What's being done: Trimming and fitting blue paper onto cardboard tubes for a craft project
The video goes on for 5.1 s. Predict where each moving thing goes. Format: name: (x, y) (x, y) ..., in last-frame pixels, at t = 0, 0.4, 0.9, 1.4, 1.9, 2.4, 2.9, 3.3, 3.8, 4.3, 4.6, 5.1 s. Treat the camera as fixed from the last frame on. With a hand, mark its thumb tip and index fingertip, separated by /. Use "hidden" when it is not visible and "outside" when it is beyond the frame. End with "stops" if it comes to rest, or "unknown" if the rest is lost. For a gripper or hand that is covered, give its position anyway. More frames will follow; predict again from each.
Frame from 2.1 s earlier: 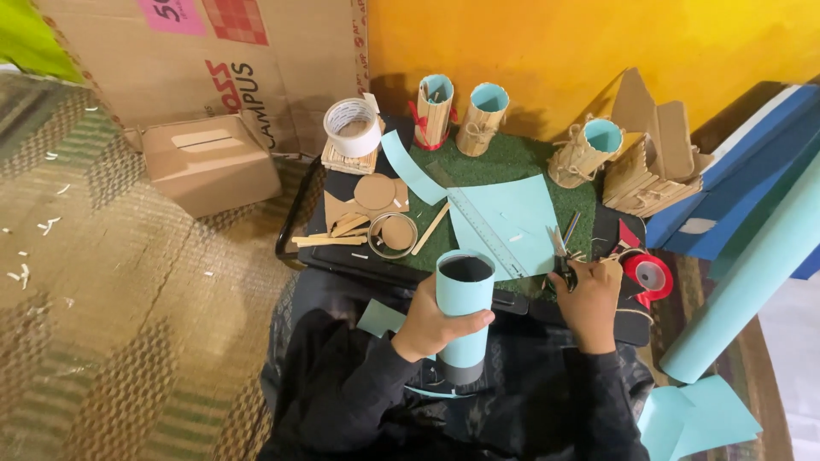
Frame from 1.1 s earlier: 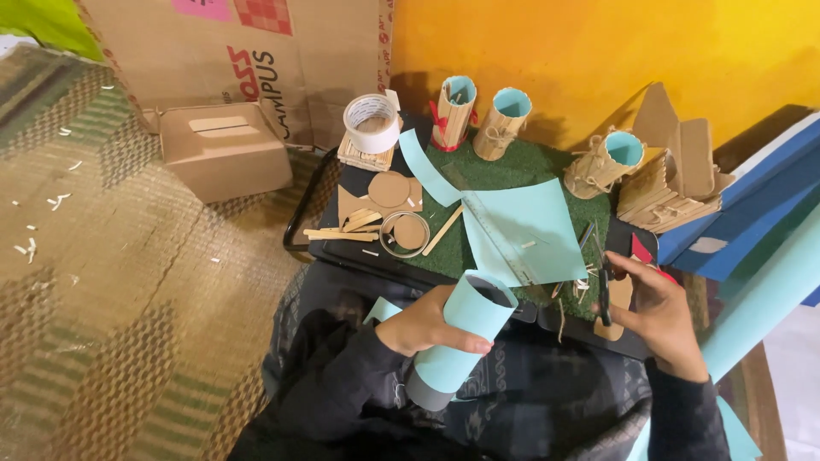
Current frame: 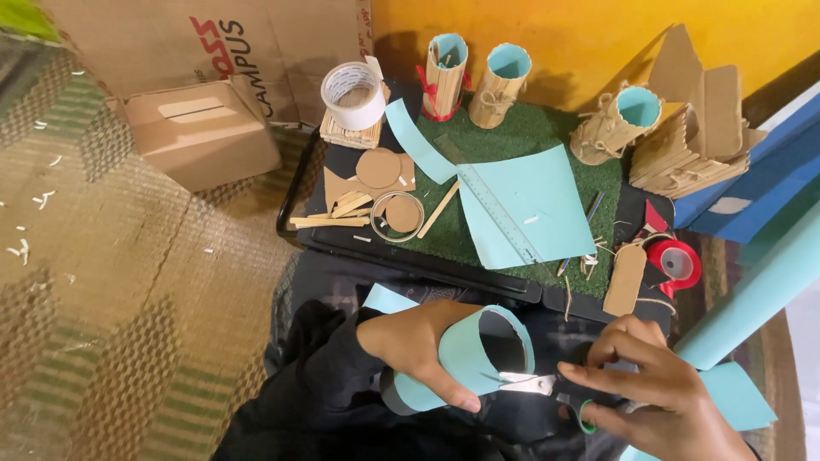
gray tube wrapped in blue paper: (464, 359) (464, 364) (471, 369) (474, 371) (478, 371) (479, 371) (481, 368) (479, 369) (482, 373) (486, 371) (488, 372) (495, 374)
scissors with black and green handles: (556, 388) (564, 403) (565, 412) (565, 423) (563, 425) (560, 424) (561, 424) (569, 429) (570, 430) (565, 437) stops
left hand: (461, 408)/(496, 356) (460, 416)/(501, 357) (462, 421)/(505, 363) (466, 426)/(507, 368) (468, 427)/(509, 367) (470, 428)/(513, 365) (473, 426)/(506, 364) (473, 428)/(508, 363) (472, 433)/(511, 370) (480, 433)/(506, 368) (483, 432)/(505, 365) (489, 432)/(511, 366)
right hand: (586, 425)/(560, 377) (597, 443)/(568, 394) (591, 442)/(570, 406) (580, 452)/(567, 416) (579, 452)/(565, 419) (574, 452)/(565, 420) (583, 439)/(573, 423) (594, 439)/(618, 435) outside/(579, 430) (586, 448)/(610, 447) stops

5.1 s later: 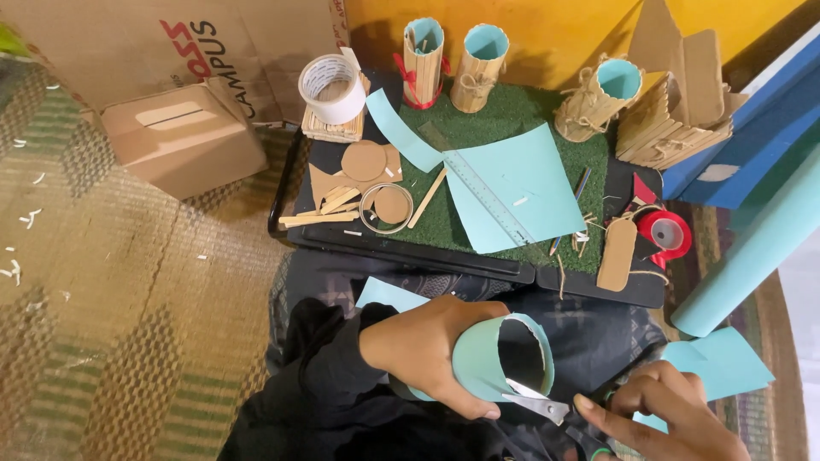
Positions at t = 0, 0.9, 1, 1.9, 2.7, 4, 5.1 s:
gray tube wrapped in blue paper: (486, 359) (497, 353) (500, 352) (518, 329) (524, 325) (478, 271) (469, 285)
scissors with black and green handles: (568, 416) (568, 415) (567, 416) (578, 392) (581, 386) (554, 217) (553, 212)
left hand: (482, 416)/(502, 349) (497, 406)/(511, 339) (499, 402)/(513, 336) (523, 373)/(520, 302) (525, 360)/(519, 293) (529, 266)/(502, 238) (509, 295)/(489, 256)
right hand: (583, 423)/(605, 421) (587, 428)/(616, 435) (586, 426)/(617, 433) (595, 447)/(593, 391) (586, 441)/(597, 381) (586, 221)/(569, 196) (541, 236)/(552, 201)

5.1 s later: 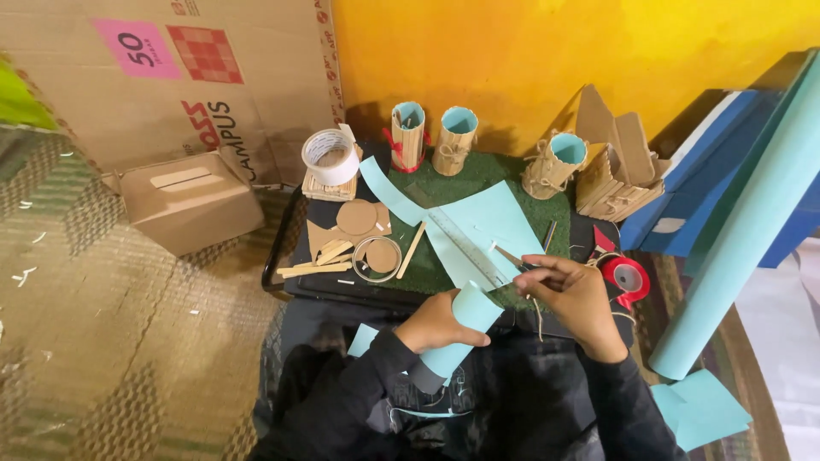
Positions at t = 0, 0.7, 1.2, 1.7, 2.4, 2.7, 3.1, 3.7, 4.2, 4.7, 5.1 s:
gray tube wrapped in blue paper: (456, 336) (457, 340) (455, 339) (455, 306) (469, 302) (467, 300) (470, 303) (470, 283) (488, 247) (465, 256) (462, 255)
left hand: (492, 343)/(473, 309) (499, 344)/(481, 312) (496, 341)/(480, 312) (473, 287)/(471, 276) (489, 290)/(489, 275) (477, 274)/(485, 276) (479, 273)/(491, 280) (440, 243)/(466, 250) (445, 272)/(439, 250) (458, 279)/(441, 263) (460, 289)/(455, 256)
right hand: (516, 287)/(522, 257) (519, 275)/(523, 247) (511, 293)/(520, 269) (502, 315)/(518, 270) (480, 350)/(516, 299) (474, 349)/(497, 303) (474, 350)/(493, 297) (463, 336)/(502, 279) (498, 211)/(504, 197) (459, 214)/(487, 236) (455, 209)/(482, 211)

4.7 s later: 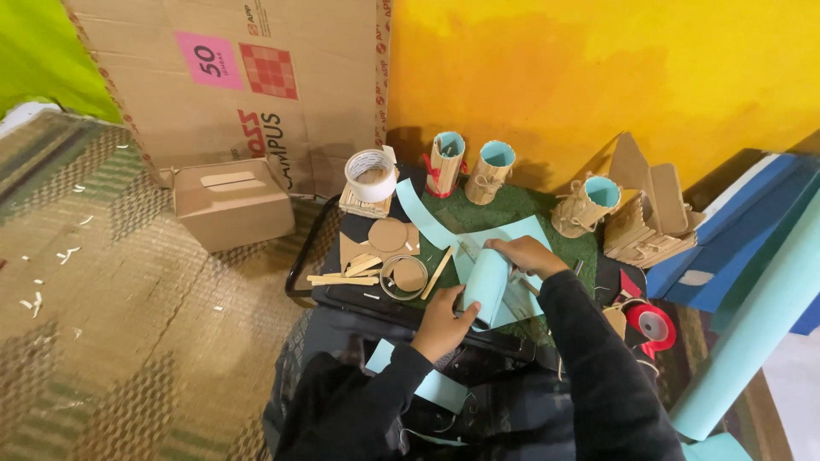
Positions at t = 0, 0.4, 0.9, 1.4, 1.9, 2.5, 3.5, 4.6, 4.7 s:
wooden popsicle stick: (437, 273) (437, 273) (437, 273) (437, 273) (454, 265) (486, 289) stops
left hand: (479, 304)/(462, 286) (482, 316)/(479, 282) (463, 330)/(473, 307) (468, 326)/(459, 300) (443, 281)/(440, 287) (488, 298)/(482, 295) (485, 295)/(489, 276) stops
right hand: (486, 240)/(510, 266) (483, 235)/(508, 240) (493, 341)/(505, 319) (497, 346)/(505, 330) (515, 367)/(518, 359) (483, 314)/(492, 296) stops

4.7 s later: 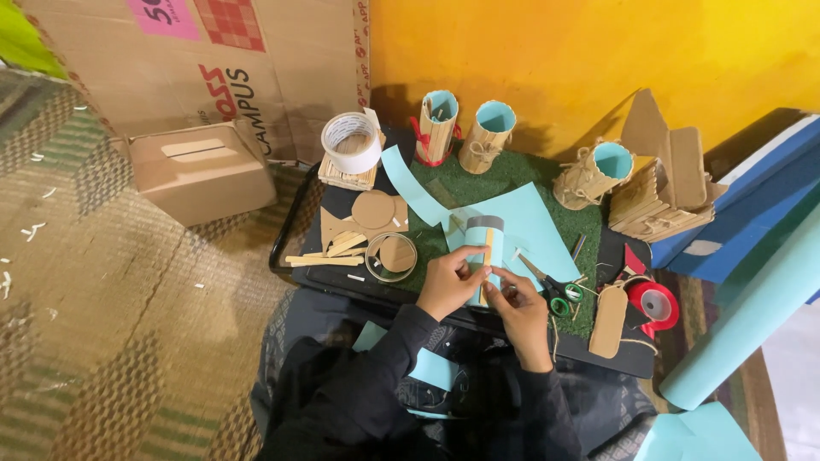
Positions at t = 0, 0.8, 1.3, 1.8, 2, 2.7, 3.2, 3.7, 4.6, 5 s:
gray tube wrapped in blue paper: (482, 259) (486, 264) (509, 277) (500, 279) (494, 280) (485, 289) (467, 270) (467, 268) (509, 268) (489, 303)
wooden popsicle stick: (487, 264) (488, 268) (506, 298) (496, 297) (493, 295) (488, 293) (464, 272) (467, 272) (453, 256) (449, 259)
left hand: (486, 270)/(490, 251) (495, 272)/(468, 248) (496, 312)/(489, 253) (487, 313)/(482, 257) (487, 312)/(480, 256) (482, 304)/(473, 262) (457, 274)/(454, 255) (461, 276)/(450, 252) (461, 247)/(447, 206) (479, 332)/(509, 256)
right hand: (486, 287)/(493, 269) (479, 290)/(512, 266) (492, 324)/(529, 284) (484, 326)/(516, 286) (482, 326)/(512, 286) (483, 320)/(506, 284) (478, 325)/(495, 282) (499, 319)/(495, 287) (534, 307)/(542, 289) (522, 306)/(529, 282)

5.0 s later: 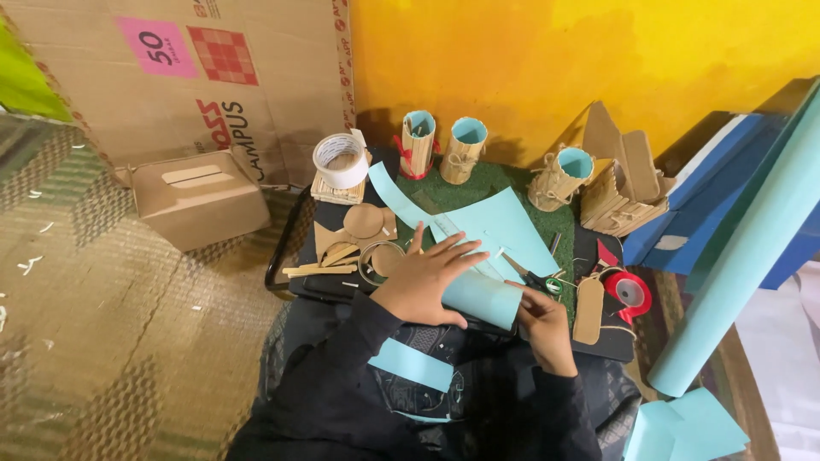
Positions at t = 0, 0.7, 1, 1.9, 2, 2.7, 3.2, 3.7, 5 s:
gray tube wrapped in blue paper: (471, 296) (441, 309) (434, 347) (436, 350) (434, 349) (431, 347) (427, 339) (432, 349) (460, 384)
scissors with black and green handles: (532, 279) (527, 278) (520, 279) (537, 282) (540, 297) (508, 395) (522, 415) (505, 418) (579, 398)
left hand: (466, 326)/(488, 255) (461, 322)/(456, 275) (441, 372)/(437, 318) (445, 391)/(447, 329) (448, 393)/(446, 328) (444, 345)/(429, 313) (448, 350)/(437, 301) (447, 344)/(464, 321) (475, 406)/(495, 358)
right hand: (506, 304)/(510, 282) (528, 302)/(528, 278) (530, 301)/(533, 284) (553, 305)/(543, 274) (544, 321)/(547, 285) (503, 437)/(507, 381) (514, 459)/(530, 391) outside/(521, 397) (527, 396)/(553, 374)

